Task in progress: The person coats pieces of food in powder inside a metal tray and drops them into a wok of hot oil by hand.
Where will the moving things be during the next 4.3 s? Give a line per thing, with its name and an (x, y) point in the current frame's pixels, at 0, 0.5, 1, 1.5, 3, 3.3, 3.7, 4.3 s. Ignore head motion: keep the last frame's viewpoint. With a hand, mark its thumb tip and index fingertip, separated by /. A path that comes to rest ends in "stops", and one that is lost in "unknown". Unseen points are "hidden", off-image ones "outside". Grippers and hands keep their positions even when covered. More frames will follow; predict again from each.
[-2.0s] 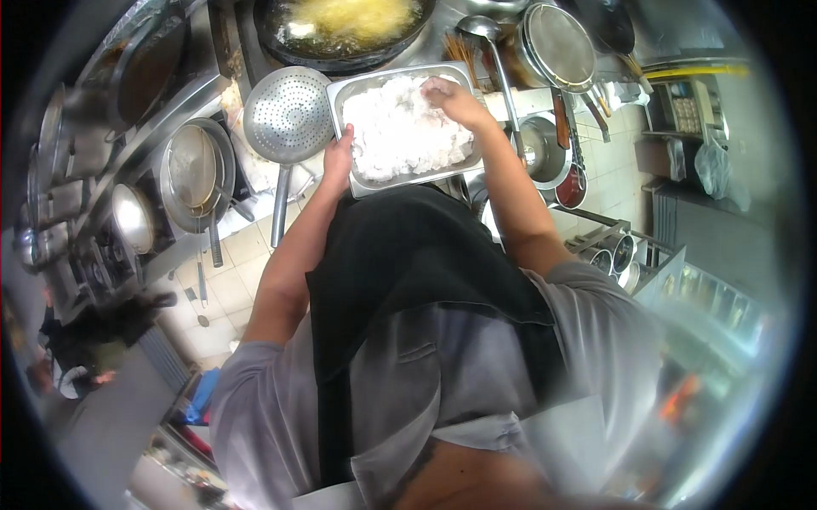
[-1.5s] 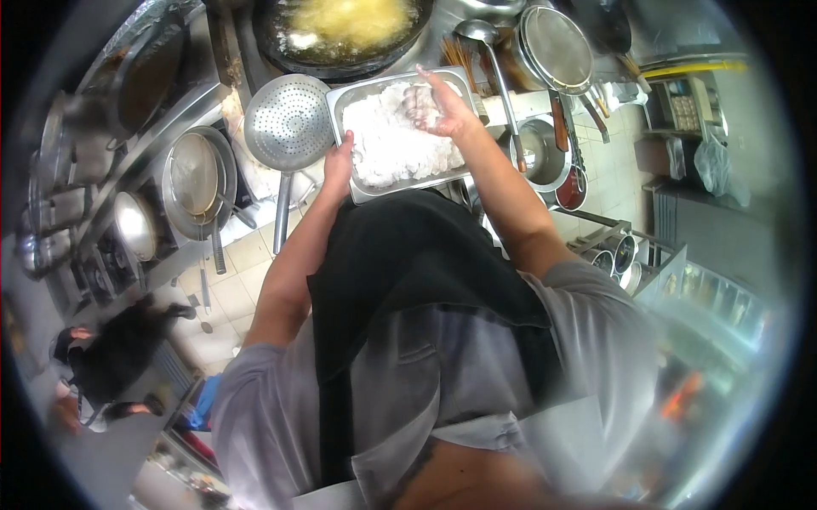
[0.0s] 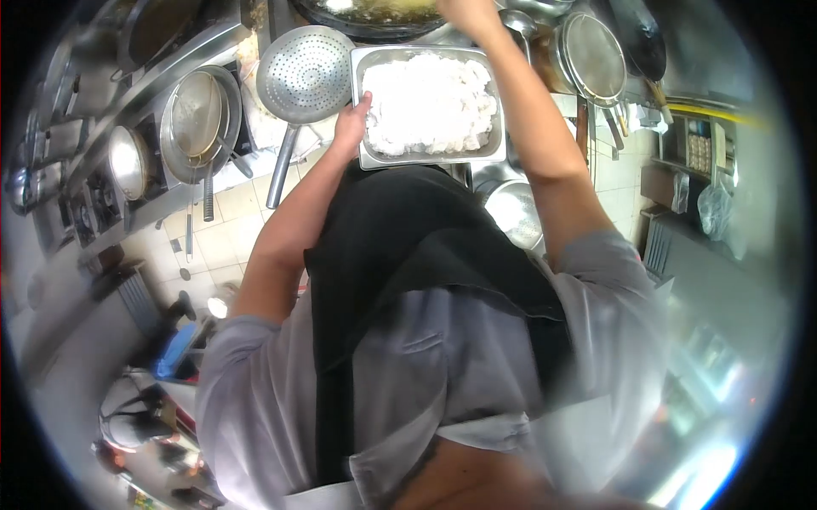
powder-coated food pieces: hidden (380, 135) (430, 78) (413, 15) hidden hidden hidden hidden
powder-coated food pieces: hidden hidden hidden hidden hidden (443, 62) (448, 62) (465, 74)
right hand: outside (391, 148)/(390, 138) (432, 46)/(411, 57) outside/(412, 14) (437, 60)/(434, 59) (448, 46)/(437, 44) (441, 67)/(447, 54) (463, 62)/(458, 53)

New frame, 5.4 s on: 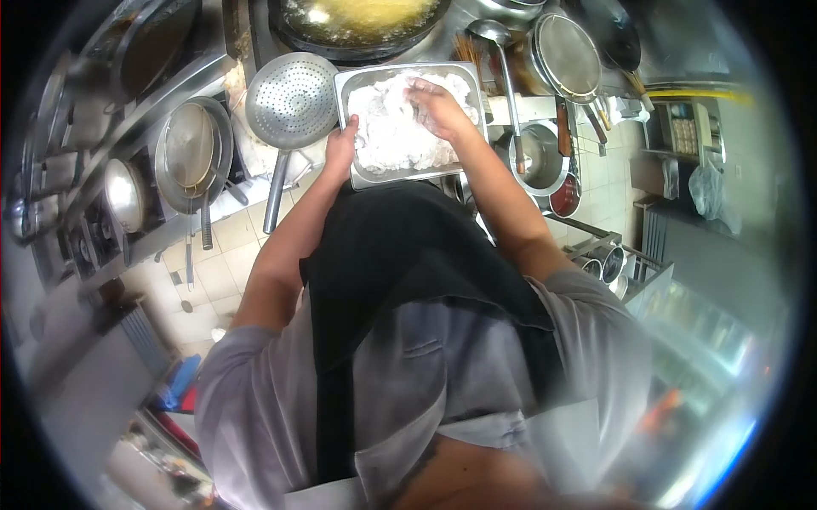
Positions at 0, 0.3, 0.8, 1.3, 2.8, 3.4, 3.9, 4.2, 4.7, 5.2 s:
powder-coated food pieces: (416, 102) (417, 98) (408, 99) (404, 97) outside hidden hidden hidden hidden hidden
powder-coated food pieces: hidden hidden hidden hidden hidden hidden (456, 117) (454, 113) (441, 140) (456, 99)
right hand: (407, 94)/(402, 86) (425, 69)/(408, 75) (412, 64)/(408, 92) (412, 65)/(406, 93) outside (441, 123)/(435, 114) (458, 97)/(444, 101) (455, 100)/(462, 117) (434, 147)/(435, 136) (447, 95)/(455, 93)

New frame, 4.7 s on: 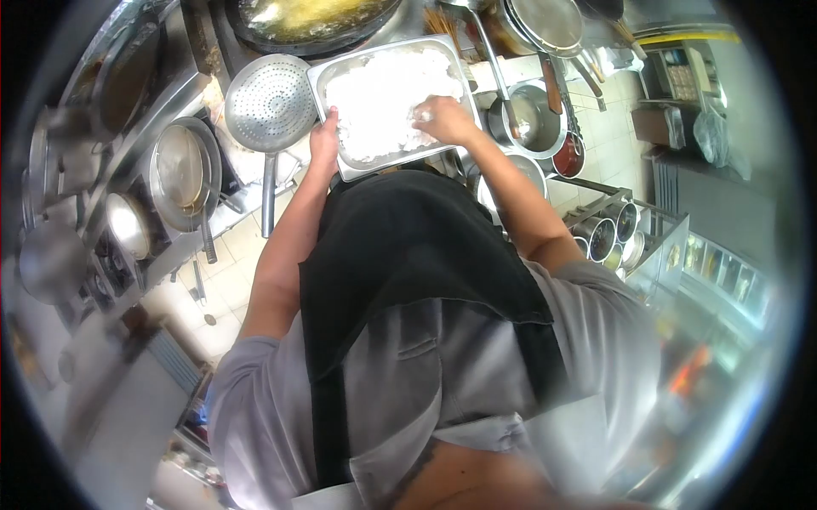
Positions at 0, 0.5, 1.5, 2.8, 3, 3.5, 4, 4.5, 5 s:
powder-coated food pieces: (423, 116) (431, 71) (416, 95) (381, 78) (375, 75) (368, 27) outside outside hidden
right hand: (416, 125)/(417, 113) (420, 69)/(429, 65) (406, 109)/(407, 99) (373, 43)/(375, 65) (370, 37)/(372, 63) (358, 32)/(353, 23) (343, 7)/outside outside (335, 101)/(334, 89)

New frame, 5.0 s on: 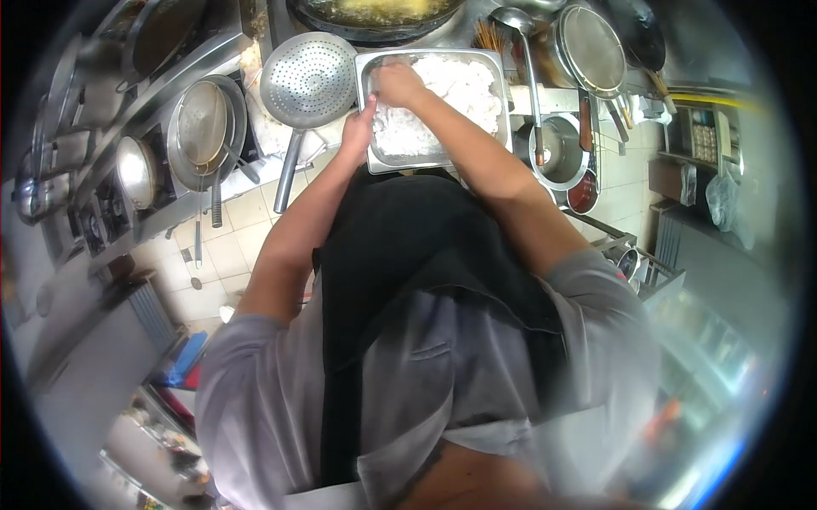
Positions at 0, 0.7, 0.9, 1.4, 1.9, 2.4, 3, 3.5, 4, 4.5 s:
powder-coated food pieces: hidden (425, 73) (423, 74) (453, 32) (387, 3) hidden hidden hidden hidden hidden
powder-coated food pieces: hidden hidden hidden hidden hidden hidden (406, 75) (434, 74) (435, 6) hidden
right hand: (376, 92)/(377, 80) (426, 54)/(417, 48) (427, 53)/(417, 50) outside/(445, 18) outside (398, 90)/(391, 86) (412, 83)/(405, 71) (426, 45)/(420, 57) outside/(440, 5) outside

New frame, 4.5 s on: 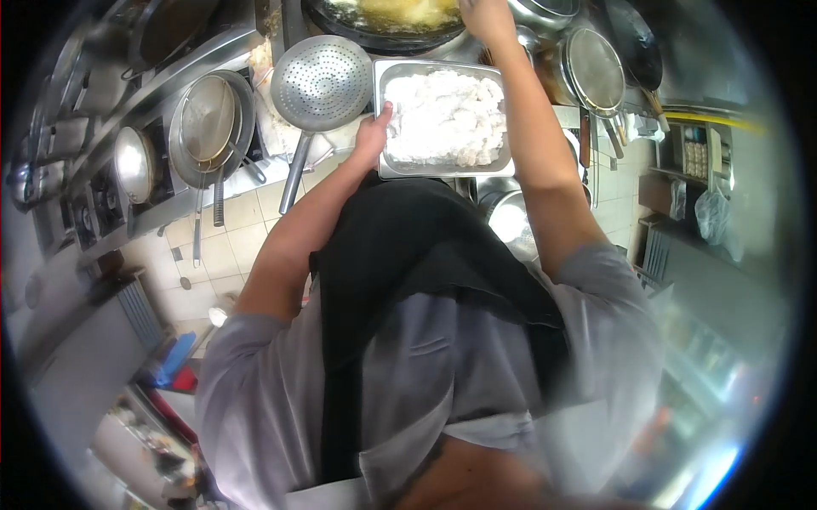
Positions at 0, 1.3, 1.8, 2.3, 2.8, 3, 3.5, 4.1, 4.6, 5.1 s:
powder-coated food pieces: hidden (451, 97) (459, 99) (479, 102) (474, 96) (478, 61) (394, 5) hidden hidden hidden
right hand: (458, 7)/(460, 4) (443, 97)/(438, 92) (457, 105)/(451, 95) (481, 73)/(465, 84) (475, 58)/(470, 80) (482, 25)/(476, 52) (386, 2)/outside (396, 97)/(403, 90) (428, 81)/(419, 85) (441, 45)/(434, 70)

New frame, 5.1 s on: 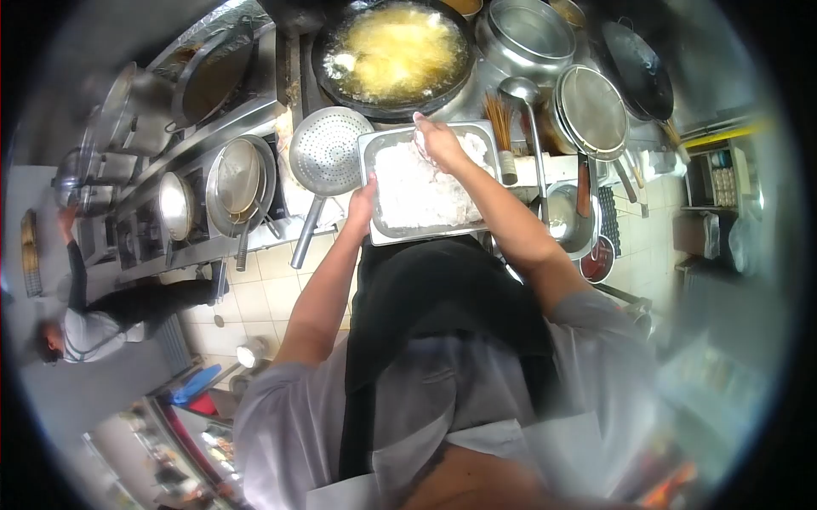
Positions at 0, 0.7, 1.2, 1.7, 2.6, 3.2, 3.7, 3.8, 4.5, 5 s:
powder-coated food pieces: (421, 143) (436, 81) (443, 62) hidden hidden hidden hidden hidden hidden hidden
powder-coated food pieces: hidden hidden hidden hidden (460, 159) (426, 153) (425, 108) (417, 96) hidden hidden
right hand: (419, 112)/(416, 136) (426, 58)/(429, 78) (440, 63)/(450, 56) (474, 92)/(477, 90) (472, 133)/(456, 139) (438, 114)/(422, 132) (423, 78)/(422, 104) (416, 70)/(416, 94) (425, 66)/(423, 61) (484, 140)/(485, 140)

